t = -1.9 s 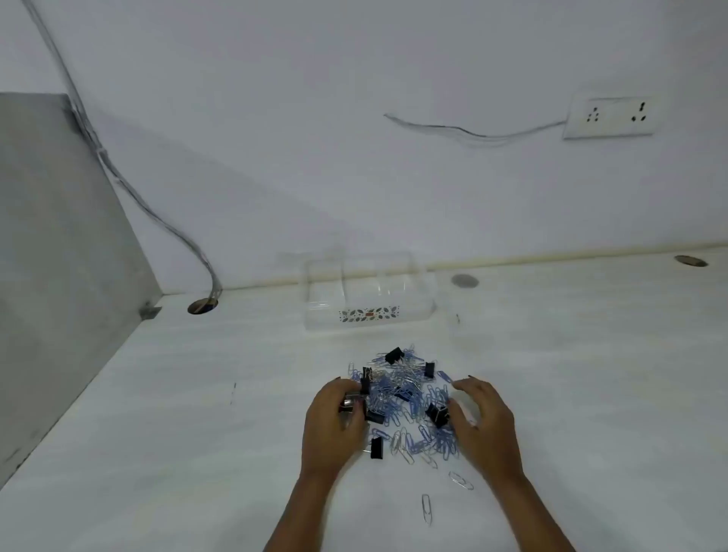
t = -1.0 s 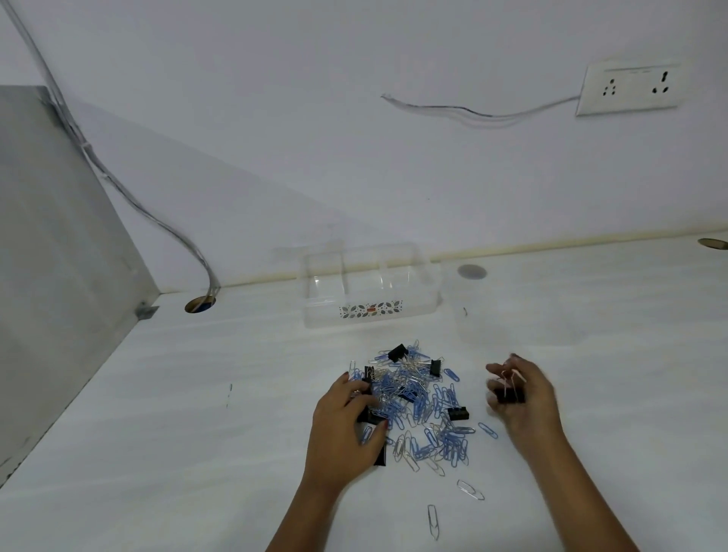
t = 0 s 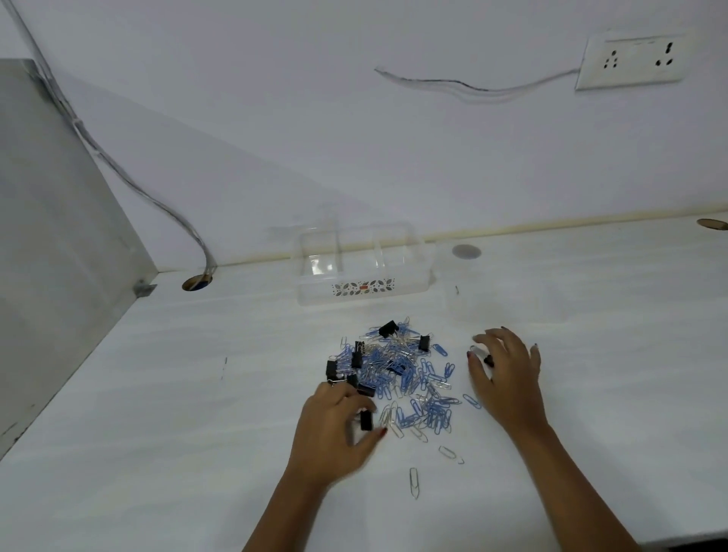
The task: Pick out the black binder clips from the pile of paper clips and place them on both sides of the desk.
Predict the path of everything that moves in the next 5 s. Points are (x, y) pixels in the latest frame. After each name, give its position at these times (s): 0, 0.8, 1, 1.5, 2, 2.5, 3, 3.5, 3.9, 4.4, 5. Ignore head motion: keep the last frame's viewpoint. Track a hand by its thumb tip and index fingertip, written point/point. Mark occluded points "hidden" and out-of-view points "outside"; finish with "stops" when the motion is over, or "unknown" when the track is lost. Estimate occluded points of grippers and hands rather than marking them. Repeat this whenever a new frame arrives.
black binder clip: (489, 361) (504, 352) stops
black binder clip: (424, 343) (424, 339) (437, 335) (483, 331) (491, 357) stops
black binder clip: (388, 329) (388, 329) (388, 329) (388, 329) (388, 329) (386, 330) (426, 319) (472, 343) (490, 342) (483, 341) (473, 338)
black binder clip: (365, 420) (329, 367) (321, 365) (299, 370) (278, 375) stops
black binder clip: (358, 348) (358, 348) (358, 348) (358, 348) (358, 348) (358, 348) (364, 343) (335, 331) (275, 351) (289, 359) (289, 359)
black binder clip: (351, 380) (351, 380) (351, 380) (351, 380) (335, 382) (336, 380) (341, 381) (346, 382) (346, 382) (344, 382) (334, 372)
left hand: (385, 421)/(373, 404) (343, 361)/(332, 360) (336, 359)/(329, 363) (281, 363)/(293, 358) (354, 369)/(349, 357) (349, 364)/(353, 358) (366, 344)/(360, 339) (337, 335)/(335, 325) (278, 349)/(279, 344) (345, 387)/(339, 373) (320, 374)/(324, 365)
right hand: (472, 355)/(472, 345) (423, 345)/(418, 330) (433, 345)/(433, 324) (474, 332)/(481, 324) (491, 353)/(497, 346) (392, 329)/(380, 323) (436, 317)/(431, 311) (478, 341)/(477, 333) (497, 340)/(498, 330) (436, 354)/(434, 341) (368, 383)/(361, 371)

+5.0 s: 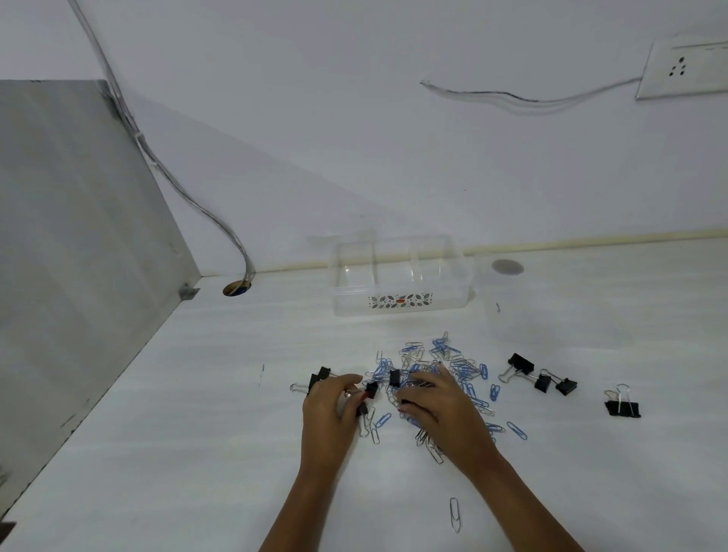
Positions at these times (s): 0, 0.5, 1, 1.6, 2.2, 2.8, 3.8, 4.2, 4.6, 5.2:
black binder clip: (371, 389) (285, 375) (315, 384) hidden hidden hidden (296, 382) stops
black binder clip: (362, 409) (362, 409) (362, 409) (357, 403) (341, 423) (344, 392) stops
black binder clip: (406, 401) (470, 373) (483, 377) (506, 375) (530, 373) stops
black binder clip: (395, 378) (395, 378) (395, 378) (395, 378) (395, 378) (395, 378) (537, 365) stops
black binder clip: (433, 388) (433, 388) (433, 388) (433, 388) (433, 388) (433, 388) (433, 388) (433, 388) (433, 388) (438, 407)
bunch of blue and silver paper clips: (448, 381) (448, 381) (448, 381) (448, 381) (448, 381) (448, 381) (438, 400) (433, 395) (444, 402) (428, 393)
left hand: (357, 390)/(361, 381) (279, 386)/(279, 378) (333, 381)/(333, 377) (363, 402)/(367, 395) (348, 424)/(358, 405) (322, 383)/(325, 359) (419, 404)/(415, 377) (423, 410)/(420, 389) (422, 408)/(416, 395) (428, 408)/(420, 380)
right hand: (405, 403)/(398, 390) (478, 362)/(463, 359) (468, 368)/(464, 358) (493, 377)/(505, 373) (578, 381)/(574, 358) (388, 380)/(383, 355) (453, 396)/(447, 378) (436, 397)/(434, 387) (473, 378)/(472, 367) (439, 392)/(436, 392)

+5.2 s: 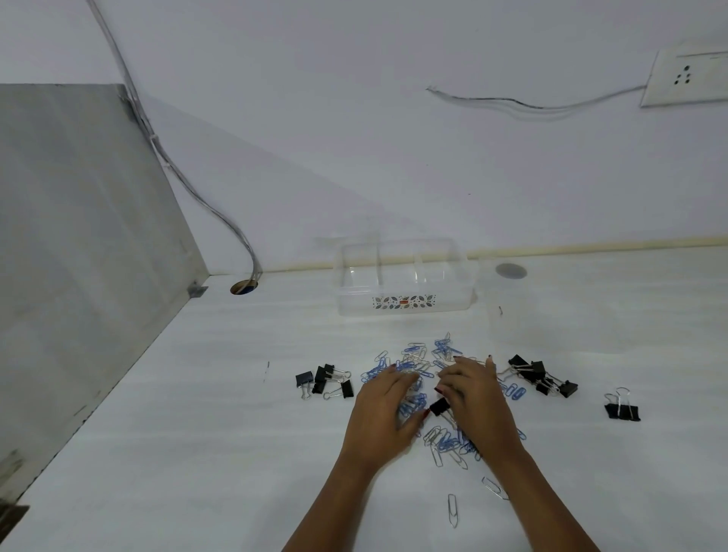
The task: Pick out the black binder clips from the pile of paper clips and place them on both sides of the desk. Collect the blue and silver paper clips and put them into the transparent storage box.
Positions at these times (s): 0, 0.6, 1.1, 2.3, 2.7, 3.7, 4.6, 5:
black binder clip: (439, 406) (442, 404) hidden (296, 393) stops
bunch of blue and silver paper clips: (429, 390) (437, 386) (440, 388) (436, 397) (429, 398) (429, 430) (415, 398) (415, 398)
left hand: (428, 406)/(422, 379) (415, 401)/(420, 391) (392, 368)/(396, 365) (431, 359)/(430, 342) (418, 338)/(411, 323) (406, 392)/(418, 381) (379, 384)/(390, 372) (372, 379)/(361, 354)
right hand: (440, 392)/(437, 392) (435, 407)/(429, 385) (411, 395)/(415, 339) (433, 344)/(422, 332) (420, 336)/(409, 332) (430, 502)/(431, 394) (405, 396)/(418, 378) (420, 391)/(428, 377)

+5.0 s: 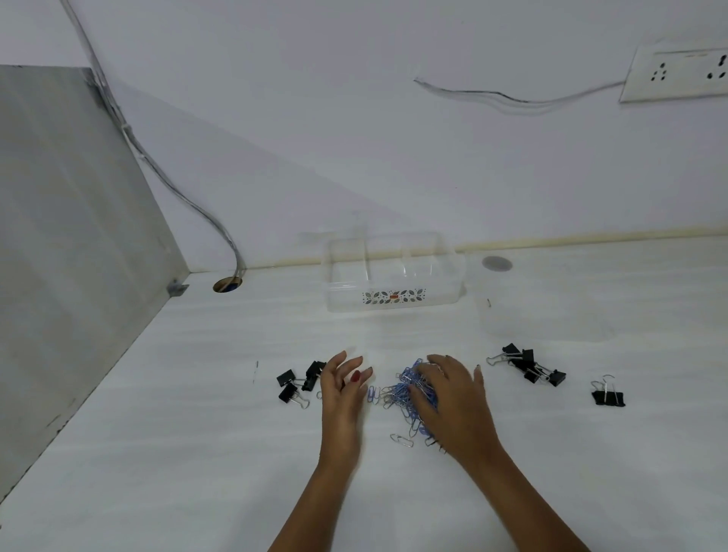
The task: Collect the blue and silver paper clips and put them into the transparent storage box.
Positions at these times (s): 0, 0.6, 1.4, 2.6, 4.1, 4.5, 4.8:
bunch of blue and silver paper clips: (411, 393) (406, 384) (404, 381) (390, 275) (386, 289) stops
handful of blue and silver paper clips: hidden hidden hidden (420, 386) (417, 409) (415, 389) (429, 382)
left hand: (368, 375)/(356, 351) (380, 363)/(382, 346) (385, 343)/(388, 324) (381, 332)/(374, 284) (392, 347)/(394, 338) (392, 375)/(399, 370) (404, 375)/(402, 360)
right hand: (416, 385)/(422, 371) (408, 382)/(415, 359) (409, 407)/(405, 378) (382, 261)/(386, 271) (397, 416)/(402, 353) (414, 384)/(418, 389) (426, 374)/(436, 388)

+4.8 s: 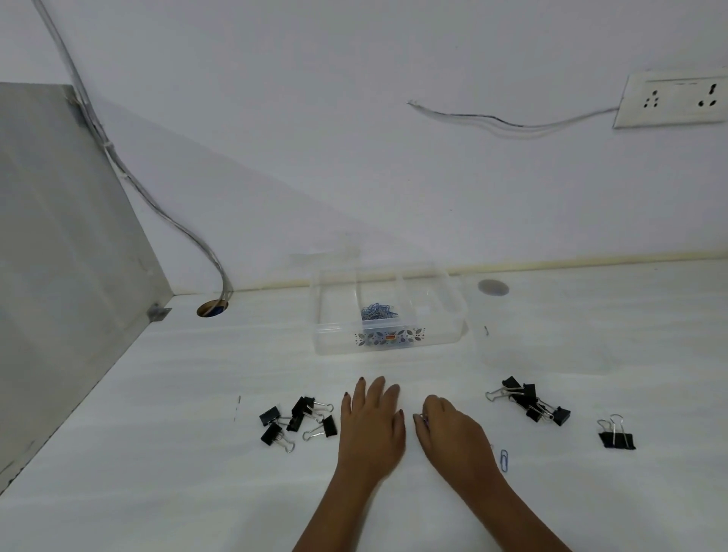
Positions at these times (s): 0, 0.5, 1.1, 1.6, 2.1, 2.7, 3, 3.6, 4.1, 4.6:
handful of blue and silver paper clips: (424, 419) (403, 297) hidden hidden hidden hidden hidden hidden hidden hidden
small bunch of blue paper clips: hidden (461, 451) (461, 451) (503, 456) (443, 446) (443, 436) (442, 445) (440, 447) (399, 307) (385, 307)
few blue and silver paper clips: hidden hidden hidden hidden hidden hidden hidden (451, 428) (451, 428) (400, 479)
left hand: (398, 414)/(396, 395) (384, 332)/(385, 315) (451, 418)/(415, 366) (495, 452)/(499, 442) (477, 458)/(428, 400) (465, 446)/(457, 420) (458, 480)/(458, 432) (435, 451)/(445, 450) (411, 316)/(410, 309) (391, 305)/(388, 299)
right hand: (422, 412)/(433, 428) (396, 266)/(403, 280) (411, 309)/(410, 306) (501, 404)/(499, 398) (495, 409)/(494, 403) (486, 414)/(484, 406) (486, 412)/(484, 404) (488, 414)/(485, 406) (414, 480)/(404, 414) (407, 454)/(394, 462)

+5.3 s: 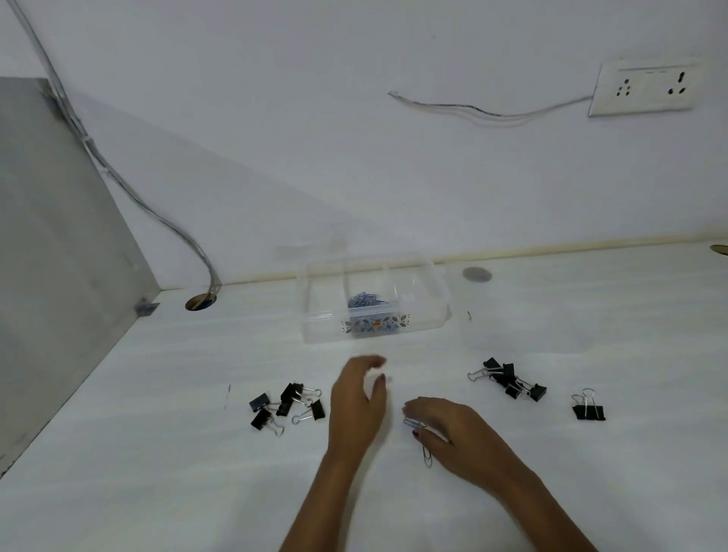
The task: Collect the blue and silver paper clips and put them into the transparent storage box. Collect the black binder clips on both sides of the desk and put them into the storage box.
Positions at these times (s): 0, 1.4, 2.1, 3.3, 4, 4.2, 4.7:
black binder clip: (536, 392) (536, 392) (536, 392) hidden (541, 391) (542, 395) (566, 372)
black binder clip: (493, 365) (493, 365) (493, 365) hidden (498, 367) (498, 373) (459, 374)
few blue and silver paper clips: (417, 430) (433, 434) (414, 397) hidden hidden hidden hidden
left hand: (380, 373)/(386, 360) (395, 429)/(398, 418) (373, 392)/(378, 377) (383, 403)/(385, 386) (493, 382)/(482, 367) (477, 374)/(471, 372) (437, 397)/(440, 376)
right hand: (412, 425)/(401, 407) (434, 423)/(432, 420) (406, 386)/(403, 390) (488, 356)/(492, 342) (546, 389)/(539, 379) (520, 397)/(531, 385) (572, 364)/(573, 360)

